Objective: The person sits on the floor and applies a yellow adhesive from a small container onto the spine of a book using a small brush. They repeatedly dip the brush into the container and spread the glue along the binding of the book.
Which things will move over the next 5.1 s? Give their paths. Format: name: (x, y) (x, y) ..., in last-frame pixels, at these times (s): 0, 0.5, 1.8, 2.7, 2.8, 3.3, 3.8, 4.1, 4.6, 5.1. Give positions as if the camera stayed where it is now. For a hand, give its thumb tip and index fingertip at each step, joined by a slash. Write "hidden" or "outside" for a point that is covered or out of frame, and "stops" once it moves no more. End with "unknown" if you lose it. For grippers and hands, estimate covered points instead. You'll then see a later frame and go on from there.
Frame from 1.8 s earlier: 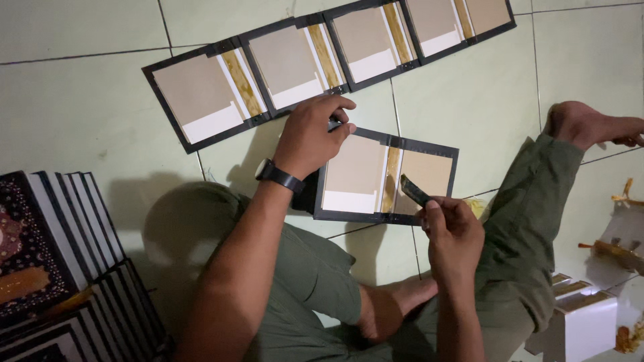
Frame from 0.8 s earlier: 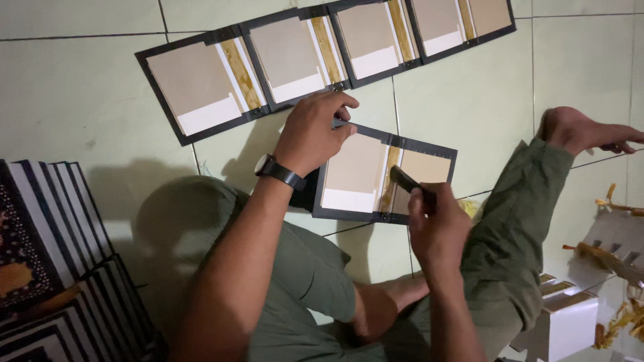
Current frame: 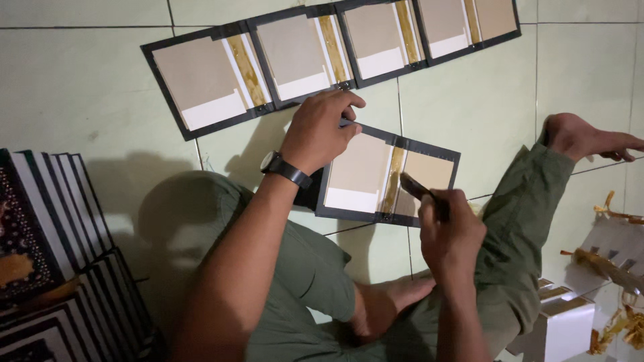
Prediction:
small dark glue brush: (419, 190) (412, 209) (497, 214) (430, 241) (424, 245) (454, 266) (453, 272) (436, 264) hidden hidden
open black-edged book cover: (391, 179) (392, 178) (392, 179) (418, 184) (420, 185) (461, 230) outside outside outside outside
left hand: (353, 126)/(360, 106) (356, 126)/(360, 108) (352, 118)/(364, 107) (359, 138)/(353, 107) (352, 138)/(348, 113) (358, 181)/(355, 167) (599, 34)/(597, 24) outside outside outside
right hand: (424, 199)/(427, 195) (419, 225)/(423, 219) (511, 231)/(518, 218) (440, 257)/(435, 248) (433, 259)/(430, 252) (464, 283)/(455, 271) (478, 286)/(472, 268) (576, 165)/outside (623, 153)/(624, 145) (578, 156)/(637, 144)

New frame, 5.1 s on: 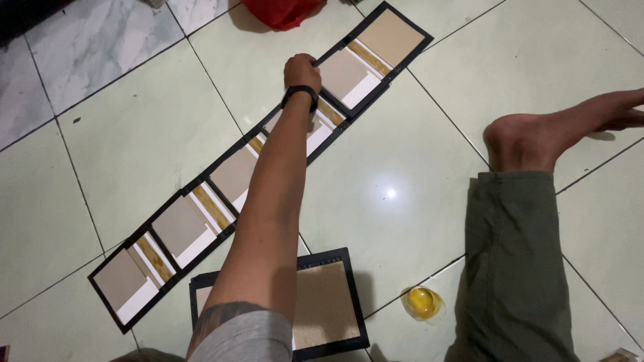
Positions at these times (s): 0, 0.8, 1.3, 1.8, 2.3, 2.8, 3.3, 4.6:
small dark glue brush: hidden hidden hidden (450, 307) (446, 303) (443, 300) (447, 305) (432, 310)
open black-edged book cover: (369, 58) (341, 129) stops
left hand: (314, 69)/(314, 61) (304, 66)/(311, 64) (378, 296)/(399, 255) (431, 334)/(406, 289) (418, 317)/(413, 279) (423, 317)/(411, 278) (424, 318)/(415, 287) (413, 316)/(411, 283)
right hand: (541, 163)/(612, 113) (534, 161)/(616, 125) (513, 241)/(554, 228) (461, 309)/(468, 300) (442, 300)/(444, 299) (460, 295)/(463, 303) (456, 298)/(461, 304) (439, 303)/(432, 297)

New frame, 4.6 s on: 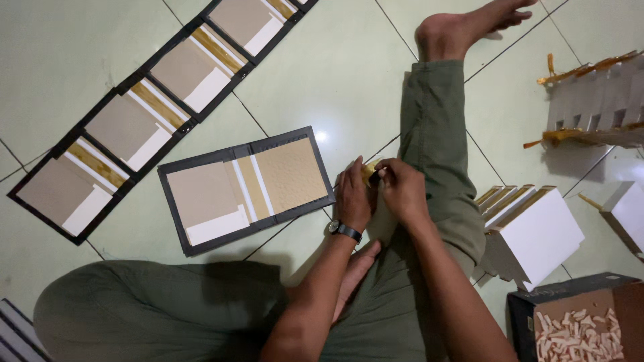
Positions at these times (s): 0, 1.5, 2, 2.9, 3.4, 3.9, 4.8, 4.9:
small dark glue brush: (376, 176) (386, 175) (403, 175) (376, 177) (414, 170) (484, 164) (406, 190) (373, 195)
left hand: (362, 185)/(360, 154) (365, 185)/(355, 151) (374, 190)/(356, 156) (375, 187)/(357, 154) (376, 193)/(356, 158) (374, 197)/(349, 162) (275, 257)/(283, 263) (189, 187)/(198, 186)
right hand: (381, 169)/(376, 167) (395, 178)/(395, 174) (417, 178)/(417, 174) (385, 166)/(385, 169) (435, 163)/(431, 165) (515, 158)/(502, 169) (436, 182)/(426, 191) (403, 185)/(394, 196)

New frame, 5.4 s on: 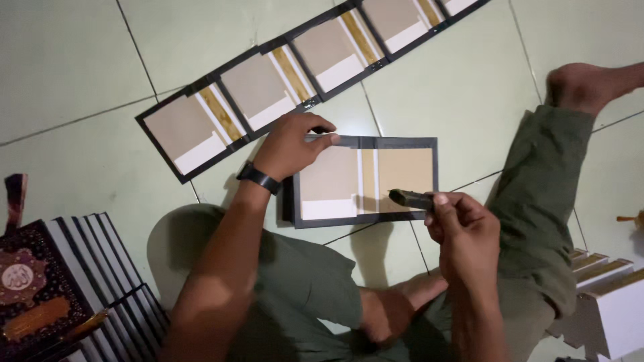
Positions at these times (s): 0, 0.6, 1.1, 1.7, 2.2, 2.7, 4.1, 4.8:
small dark glue brush: (414, 199) (394, 205) (383, 213) (380, 229) (382, 234) (387, 230) (374, 175) (376, 161)
right hand: (443, 196)/(431, 200) (416, 203)/(409, 205) (395, 225)/(401, 220) (387, 246)/(393, 242) (394, 244)/(393, 252) (401, 238)/(400, 244) (385, 183)/(387, 185) (387, 171)/(390, 171)

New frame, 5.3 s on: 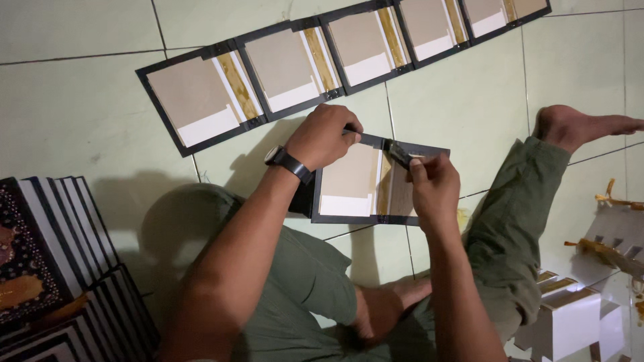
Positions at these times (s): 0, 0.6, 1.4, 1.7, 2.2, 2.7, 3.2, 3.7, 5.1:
small dark glue brush: (401, 156) (410, 152) (398, 160) (397, 167) (400, 169) (391, 184) (392, 184) (385, 193) (399, 208)
right hand: (417, 162)/(415, 164) (424, 157)/(422, 161) (415, 164)/(415, 166) (417, 172)/(415, 172) (412, 178)/(415, 180) (401, 198)/(402, 195) (393, 200)/(396, 190) (381, 220)/(378, 213) (409, 215)/(404, 205)

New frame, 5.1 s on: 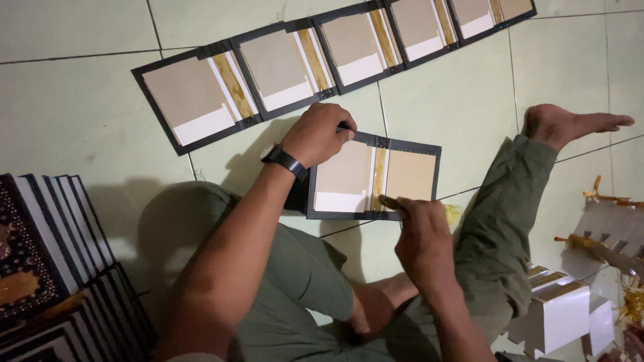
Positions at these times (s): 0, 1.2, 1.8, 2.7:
small dark glue brush: (393, 204) (488, 195) (525, 234) (461, 216)
left hand: (351, 131)/(353, 128) (351, 130)/(353, 133) (378, 115)/(386, 113) (441, 224)/(454, 197)
right hand: (403, 211)/(397, 201) (514, 208)/(520, 192) (545, 244)/(543, 242) (471, 214)/(471, 222)

